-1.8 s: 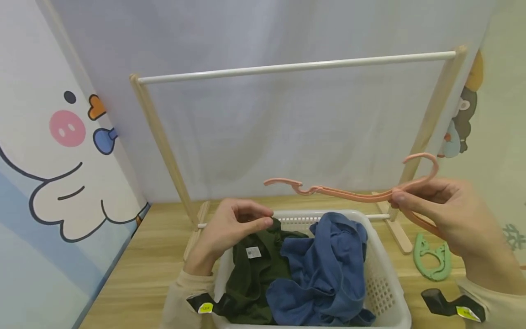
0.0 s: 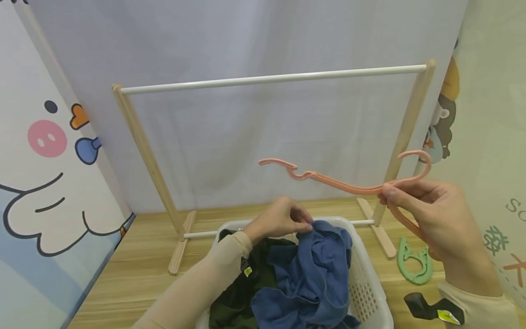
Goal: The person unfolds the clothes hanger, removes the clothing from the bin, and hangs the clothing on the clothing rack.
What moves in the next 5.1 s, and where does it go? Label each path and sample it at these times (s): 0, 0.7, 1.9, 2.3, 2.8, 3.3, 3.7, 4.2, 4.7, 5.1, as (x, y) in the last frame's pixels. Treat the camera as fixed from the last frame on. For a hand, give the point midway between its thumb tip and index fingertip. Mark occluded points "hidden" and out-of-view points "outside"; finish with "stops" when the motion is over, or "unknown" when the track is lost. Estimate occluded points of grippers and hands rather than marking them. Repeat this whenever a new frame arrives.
pink plastic folding hanger: (381, 189) (382, 183) (372, 185) (369, 187) (367, 188) (364, 188) (364, 188) (363, 187) (352, 192) (298, 183)
blue T-shirt: (312, 278) (310, 268) (303, 276) (301, 278) (304, 276) (306, 277) (300, 277) (279, 268) stops
left hand: (306, 224) (275, 185) (270, 202) (255, 213) (270, 275) (282, 273) (262, 230) (226, 206) (220, 238) (222, 244)
right hand: (374, 190) (374, 184) (365, 187) (363, 187) (359, 189) (357, 189) (359, 188) (357, 188) (344, 193) (295, 182)

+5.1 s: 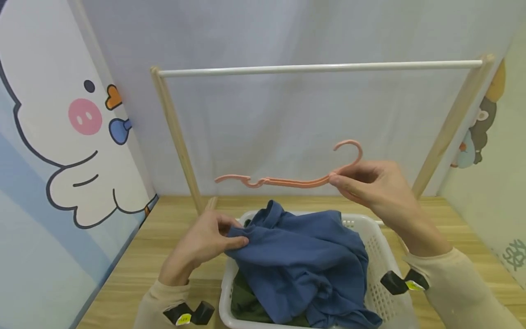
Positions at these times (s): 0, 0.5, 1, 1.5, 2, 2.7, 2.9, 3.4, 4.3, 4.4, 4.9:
pink plastic folding hanger: (328, 178) (277, 167) (239, 149) (226, 156) (237, 170) (285, 139) (300, 147) (307, 159) (304, 177) (306, 179) (322, 170)
blue T-shirt: (304, 263) (302, 263) (297, 268) (294, 272) (289, 268) (304, 258) (314, 258) (311, 261) (296, 245) (294, 243) (305, 242)
left hand: (246, 233) (249, 241) (250, 245) (246, 245) (236, 231) (249, 221) (261, 216) (259, 211) (225, 186) (221, 184) (233, 194)
right hand: (325, 178) (274, 170) (239, 152) (226, 157) (236, 172) (280, 147) (298, 154) (300, 163) (300, 180) (300, 181) (317, 173)

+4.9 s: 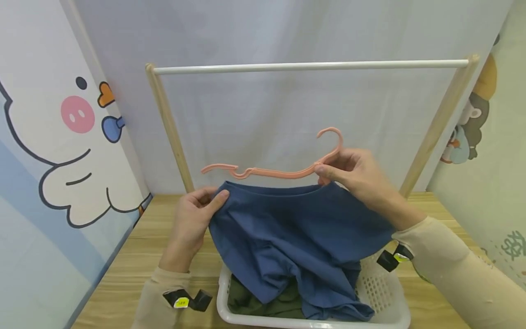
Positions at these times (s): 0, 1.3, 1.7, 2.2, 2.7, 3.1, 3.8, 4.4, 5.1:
pink plastic folding hanger: (315, 166) (375, 182) (366, 192) (346, 193) (325, 197) (331, 199) (331, 196) (321, 184) (316, 178)
blue T-shirt: (299, 238) (318, 241) (320, 244) (316, 249) (315, 256) (315, 255) (317, 253) (321, 248) (321, 244)
left hand: (228, 191) (238, 197) (243, 196) (249, 201) (259, 206) (255, 203) (262, 212) (252, 206) (249, 203)
right hand: (310, 169) (368, 185) (357, 193) (338, 195) (319, 199) (323, 199) (325, 196) (368, 198) (380, 204)

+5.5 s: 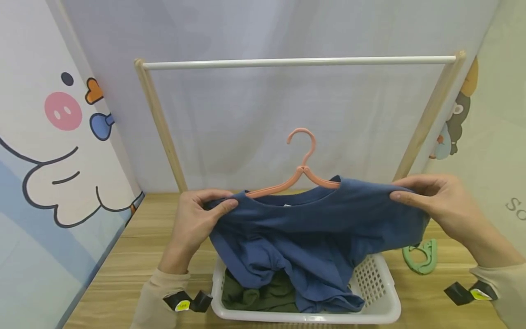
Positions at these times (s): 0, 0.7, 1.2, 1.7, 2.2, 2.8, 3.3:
pink plastic folding hanger: (302, 169) (301, 172) (305, 176) (306, 178) (309, 178) (316, 157) (329, 118)
blue T-shirt: (312, 235) (310, 238) (311, 241) (310, 243) (310, 243) (314, 232) (317, 216)
right hand: (380, 192) (386, 203) (379, 199) (364, 210) (369, 212) (380, 196) (392, 166)

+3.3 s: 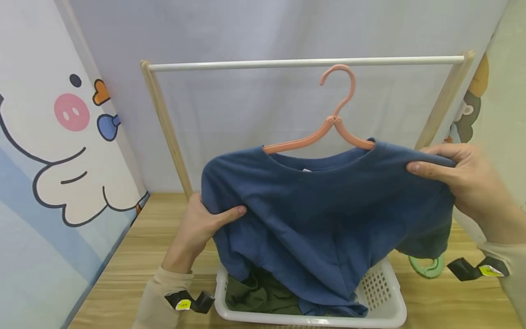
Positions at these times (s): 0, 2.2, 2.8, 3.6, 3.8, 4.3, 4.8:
pink plastic folding hanger: (334, 120) hidden (398, 92) stops
blue T-shirt: (322, 217) hidden (382, 196) (382, 195) (379, 188) stops
left hand: (240, 201) (233, 224) stops

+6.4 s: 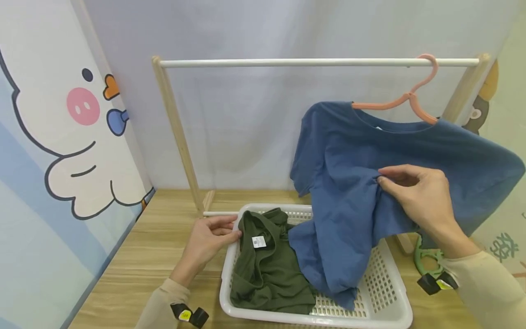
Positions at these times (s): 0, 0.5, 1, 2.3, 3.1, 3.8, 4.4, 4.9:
blue T-shirt: (383, 178) (381, 169) (385, 174) (388, 177) (387, 175) (387, 164) (386, 157) (390, 161)
right hand: (368, 174) (379, 138) (380, 153) (352, 207) (353, 205) (373, 165) (366, 171) (362, 176)

